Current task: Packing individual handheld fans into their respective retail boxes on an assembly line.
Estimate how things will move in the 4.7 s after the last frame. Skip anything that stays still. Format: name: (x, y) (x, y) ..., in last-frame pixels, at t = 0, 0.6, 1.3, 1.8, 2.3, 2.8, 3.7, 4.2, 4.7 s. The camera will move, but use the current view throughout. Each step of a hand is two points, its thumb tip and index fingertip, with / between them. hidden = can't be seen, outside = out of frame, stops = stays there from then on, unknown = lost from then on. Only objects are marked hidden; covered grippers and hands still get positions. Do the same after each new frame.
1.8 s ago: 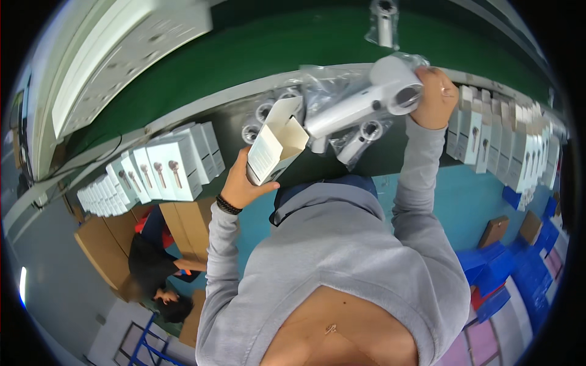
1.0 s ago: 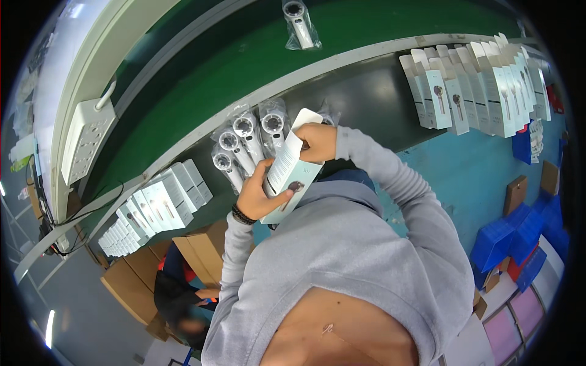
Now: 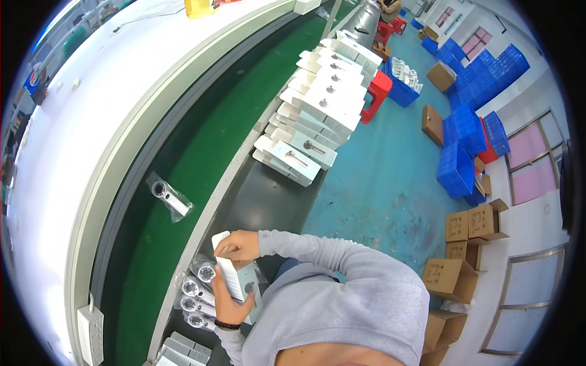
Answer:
mint fan retail box: (240, 277) (236, 274) (247, 284) (252, 290) (252, 289) (253, 288) (248, 297) (189, 358) outside
left hand: (249, 296)/(216, 269) (245, 285)/(203, 261) (214, 271)/(208, 268) (225, 278)/(224, 273) (227, 277)/(222, 270) (226, 274)/(222, 269) (234, 294)/(218, 289) (203, 359)/(172, 362) outside
right hand: (227, 261)/(216, 256) (222, 251)/(216, 233) (231, 264)/(229, 260) (237, 266)/(230, 262) (238, 259)/(229, 259) (236, 260)/(231, 260) (239, 281)/(226, 276) (199, 332)/(182, 320) (295, 172)/(298, 150)

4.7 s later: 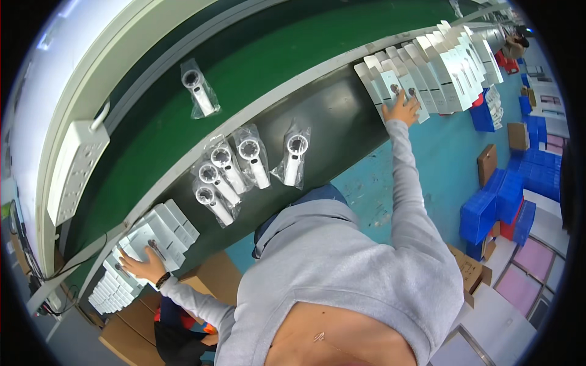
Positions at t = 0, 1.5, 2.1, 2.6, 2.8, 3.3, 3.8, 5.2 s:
mint fan retail box: (145, 249) (146, 263) stops
mint fan retail box: (395, 93) (187, 202) (217, 197) (256, 189) (260, 191) (263, 192) (265, 195) (288, 196)
white handheld fan in plastic bag: (198, 91) hidden (273, 123) hidden hidden hidden hidden hidden
left hand: (145, 247)/(120, 248) (210, 222)/(182, 205) (243, 228)/(196, 199) (275, 216)/(242, 186) (278, 210)/(251, 189) (277, 203)/(257, 171) (276, 195)/(255, 162) (267, 174)/(260, 165)
right hand: (384, 107)/(400, 91) (184, 85)/(185, 86) (309, 85)/(303, 90) (266, 166)/(282, 157) (270, 177)/(265, 175) (274, 171)/(263, 170) (272, 165)/(255, 142) (281, 158)/(270, 152)

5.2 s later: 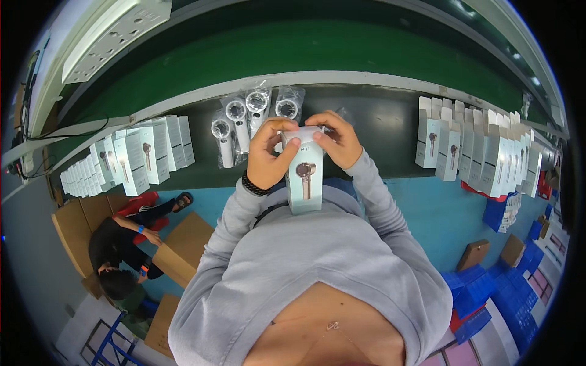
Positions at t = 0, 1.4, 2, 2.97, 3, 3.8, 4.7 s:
mint fan retail box: (131, 163) (131, 163) (131, 163) (127, 162) (126, 160) (108, 161) (108, 160)
mint fan retail box: (305, 172) (303, 173) (304, 178) (176, 161) (168, 162) (157, 150) (157, 148)
left hand: (296, 141)/(295, 128) (295, 138)/(299, 131) (297, 143)/(300, 137) (145, 181)/(120, 175) (143, 179)/(119, 173) (118, 173)/(104, 170) (119, 166)/(107, 164)
right hand: (316, 134)/(310, 123) (321, 132)/(313, 129) (324, 142)/(313, 135) (196, 127)/(199, 112) (182, 131)/(186, 116) (175, 119)/(180, 110) (166, 123)/(172, 113)

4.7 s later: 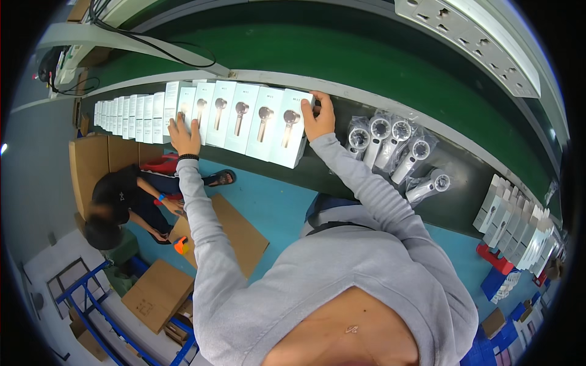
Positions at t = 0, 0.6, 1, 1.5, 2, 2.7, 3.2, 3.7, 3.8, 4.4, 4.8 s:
mint fan retail box: (290, 128) (307, 100) (251, 122) (253, 120) (269, 124) (281, 128) (341, 134) stops
mint fan retail box: (497, 224) (497, 224) (497, 224) (497, 224) (497, 224) (497, 224) (495, 224) (469, 188) (448, 184) (423, 198) (419, 181)
white handheld fan in plastic bag: (428, 187) (428, 187) (428, 187) (428, 187) (428, 187) (428, 187) (428, 187) (428, 187) (428, 187) (415, 185) (483, 192)
left hand: (195, 122)/(179, 113) (249, 134)/(227, 114) (251, 167)/(220, 147) (265, 151)/(227, 144) (277, 156)/(245, 149) (291, 152)/(260, 142) (395, 167)/(394, 153) (452, 210)/(448, 175) (449, 201)/(443, 170) (414, 220)/(414, 177) (408, 204)/(410, 168)
right hand: (301, 103)/(310, 95) (328, 77)/(335, 74) (264, 92)/(279, 82) (279, 121)/(283, 97) (296, 106)/(292, 91) (330, 131)/(339, 105) (485, 230)/(498, 234) (456, 215)/(470, 211) (436, 220)/(451, 205) (428, 165)/(429, 174) (500, 192)/(498, 206)

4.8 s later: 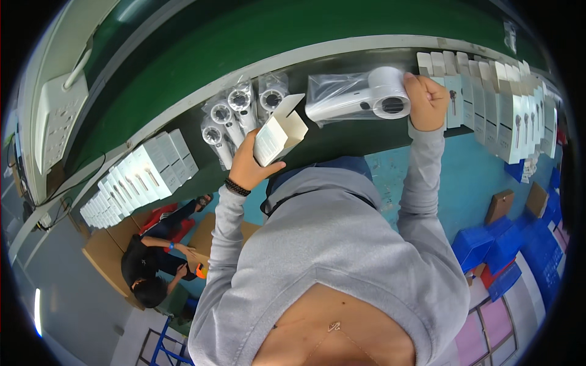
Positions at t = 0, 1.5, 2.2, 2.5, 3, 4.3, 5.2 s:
mint fan retail box: (279, 135) (282, 145) (291, 168) (288, 172) (293, 170) (288, 171) (113, 206)
left hand: (282, 164)/(262, 129) (285, 149)/(250, 105) (274, 140)/(273, 127) (260, 136)/(256, 127) (274, 128)/(275, 119) (272, 144)/(274, 136) (118, 205)/(98, 209)
right hand: (398, 78)/(409, 100) (320, 105)/(318, 85) (295, 132)/(290, 111) (290, 136)/(282, 123) (298, 125)/(288, 118) (300, 145)/(286, 130) (282, 94)/(292, 70)

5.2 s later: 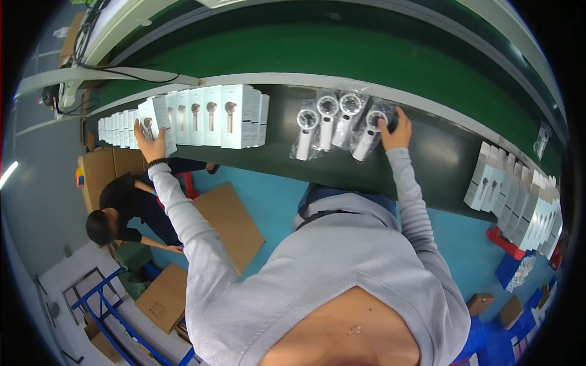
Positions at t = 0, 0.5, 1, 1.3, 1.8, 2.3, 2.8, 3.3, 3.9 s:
mint fan retail box: (480, 186) (480, 186) (480, 186) (480, 186) (472, 184) (459, 171) (414, 171) (424, 176) (422, 175)
white handheld fan in plastic bag: (370, 133) (372, 132) (362, 138) (401, 175) (422, 231) (454, 227) (478, 210) (485, 190) hidden
left hand: (162, 129)/(137, 120) (156, 124)/(138, 116) (289, 121)/(277, 95) (440, 157)/(442, 137) (476, 180)/(469, 151) (460, 173)/(462, 146) (399, 193)/(413, 145) (410, 201)/(422, 154) (411, 184)/(416, 151)
right hand: (380, 121)/(397, 107) (375, 109)/(397, 98) (365, 110)/(369, 114) (413, 157)/(410, 165) (430, 231)/(425, 233) (462, 230)/(459, 236) (495, 220)/(490, 229) (466, 187)/(468, 203) (436, 178)/(438, 168)

